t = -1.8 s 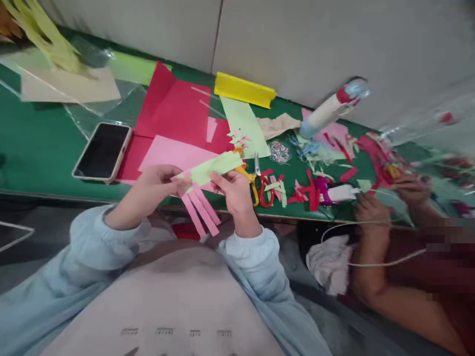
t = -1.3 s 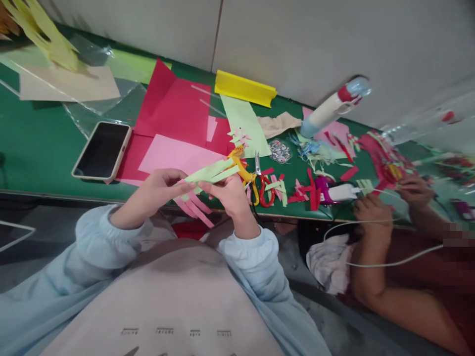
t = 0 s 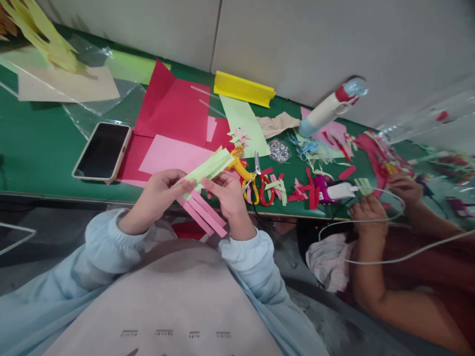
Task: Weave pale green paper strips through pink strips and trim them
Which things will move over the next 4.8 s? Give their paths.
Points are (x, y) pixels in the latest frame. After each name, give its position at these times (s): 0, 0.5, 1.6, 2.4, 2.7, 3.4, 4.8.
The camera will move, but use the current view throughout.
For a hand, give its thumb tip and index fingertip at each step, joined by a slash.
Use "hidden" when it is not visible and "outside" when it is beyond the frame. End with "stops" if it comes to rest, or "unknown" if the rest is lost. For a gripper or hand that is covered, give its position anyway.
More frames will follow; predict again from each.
woven pink and pale green paper strips: (200, 186) (200, 187) (198, 191) (198, 192) (198, 193) (195, 187) (187, 174)
left hand: (196, 182)/(193, 185) (197, 182)/(193, 188) (196, 186)/(190, 194) (196, 186)/(191, 194) (195, 186)/(189, 194) (183, 168)/(186, 183) (176, 178)/(171, 182)
right hand: (200, 181)/(204, 180) (209, 173)/(214, 183) (202, 185)/(208, 186) (204, 186)/(208, 187) (206, 180)/(211, 185) (196, 198)/(198, 196) (218, 170)/(216, 174)

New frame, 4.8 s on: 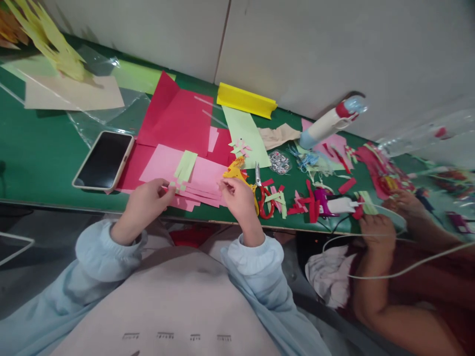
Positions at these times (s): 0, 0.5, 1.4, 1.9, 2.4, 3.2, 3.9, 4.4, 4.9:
woven pink and pale green paper strips: (188, 184) (188, 184) (186, 182) (186, 182) (186, 182) (185, 184) (186, 183) (186, 192) (182, 222)
scissors with yellow and red handles: (259, 190) (259, 190) (257, 189) (270, 181) (281, 178) (230, 202) (224, 203) (219, 220) (219, 253)
left hand: (176, 189)/(172, 192) (180, 192)/(173, 196) (231, 195)/(231, 192) (239, 191)/(242, 186) (246, 199)/(245, 195) (174, 191)/(168, 185) (181, 191)/(175, 180) (187, 200)/(182, 199) (180, 231)/(180, 228)
right hand: (218, 182)/(216, 186) (220, 195)/(220, 204) (254, 202)/(264, 193) (274, 197)/(283, 182) (283, 185)/(280, 182) (221, 211)/(226, 201) (216, 214)/(222, 209) (217, 239)/(215, 223) (217, 276)/(211, 249)

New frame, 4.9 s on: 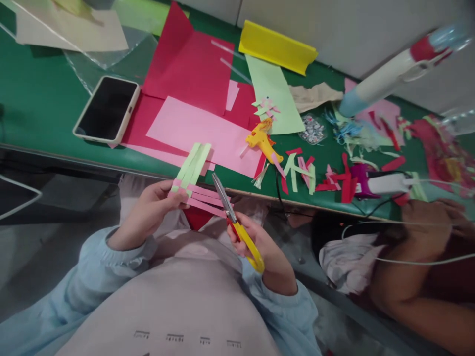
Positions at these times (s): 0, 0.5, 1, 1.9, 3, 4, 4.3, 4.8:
woven pink and pale green paper strips: (192, 185) (189, 196) (189, 197) (199, 198) (191, 196) (194, 197) (197, 199) (195, 203)
scissors with yellow and red handles: (234, 221) (218, 231) (218, 231) (218, 235) (212, 234) (216, 233) (219, 237) (218, 237)
left hand: (190, 192)/(191, 191) (183, 193)/(185, 194) (188, 194)/(188, 193) (191, 201)/(190, 200) (195, 190)/(191, 199) (191, 196)/(187, 196) (189, 200)/(186, 201) (192, 204)/(190, 207)
right hand: (230, 243)/(225, 217) (216, 255)/(212, 225) (216, 256)/(210, 230) (209, 254)/(214, 219) (207, 251)/(206, 232) (206, 253)/(214, 219) (213, 250)/(219, 218) (209, 253)/(220, 217)

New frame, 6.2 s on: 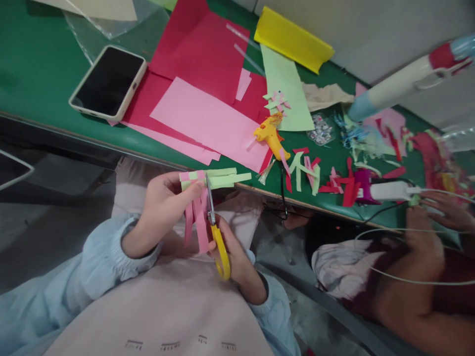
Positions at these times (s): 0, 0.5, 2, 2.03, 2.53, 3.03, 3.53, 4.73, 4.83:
woven pink and pale green paper strips: (200, 190) (199, 190) (199, 192) (199, 192) (199, 192) (193, 188) (188, 163) (206, 120) (206, 120)
scissors with yellow and red handles: (214, 225) (213, 226) (214, 226) (214, 226) (213, 226) (229, 224) (248, 203) (263, 138) (271, 135)
left hand: (207, 182)/(203, 187) (205, 182)/(202, 186) (204, 187)/(200, 193) (204, 187)/(200, 193) (204, 191)/(199, 196) (199, 179)/(195, 180) (190, 154)/(186, 159) (206, 106)/(199, 111) (205, 106)/(198, 110)
right hand: (205, 243)/(202, 216) (205, 245)/(202, 218) (201, 243)/(203, 217) (201, 243)/(202, 217) (200, 245)/(202, 222) (219, 236)/(217, 216) (254, 214)/(235, 196) (245, 144)/(257, 136) (251, 140)/(264, 133)

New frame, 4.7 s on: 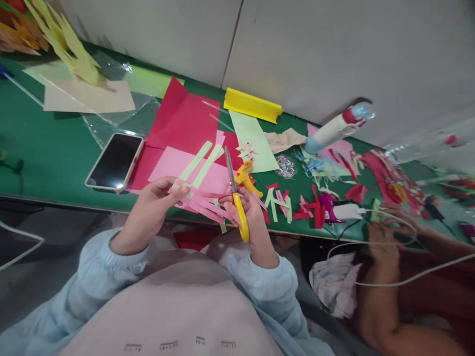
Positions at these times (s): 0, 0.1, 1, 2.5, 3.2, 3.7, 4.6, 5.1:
woven pink and pale green paper strips: (193, 192) (193, 192) (188, 191) (180, 173) (189, 175) (190, 180) (192, 190) (191, 188)
scissors with yellow and red handles: (236, 195) (242, 193) (233, 193) (225, 214) (213, 222) (211, 224) (211, 225) (215, 231)
left hand: (191, 189)/(187, 189) (191, 189)/(187, 188) (185, 186)/(184, 183) (183, 180)/(177, 186) (189, 184)/(182, 188) (193, 187)/(189, 191) (198, 192)/(194, 194) (198, 190)/(192, 196)
right hand: (223, 204)/(233, 191) (227, 200)/(237, 188) (219, 204)/(230, 189) (212, 225)/(214, 213) (203, 237)/(209, 214) (201, 238)/(211, 212) (198, 239)/(209, 214) (203, 242)/(205, 227)

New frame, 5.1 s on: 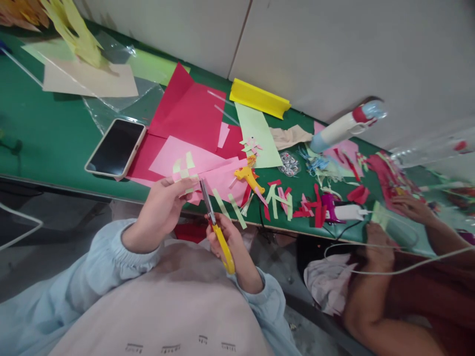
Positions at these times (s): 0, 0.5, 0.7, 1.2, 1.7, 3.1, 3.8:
left hand: (200, 180)/(194, 186) (201, 182)/(196, 185) (202, 183)/(198, 184) (203, 185)/(200, 185) (203, 187)/(198, 189) (205, 188)/(201, 191) (207, 186)/(204, 192)
right hand: (202, 233)/(205, 219) (206, 234)/(207, 220) (203, 237)/(209, 220) (204, 238)/(210, 221) (204, 245)/(214, 218) (205, 235)/(209, 215) (201, 233)/(211, 209)

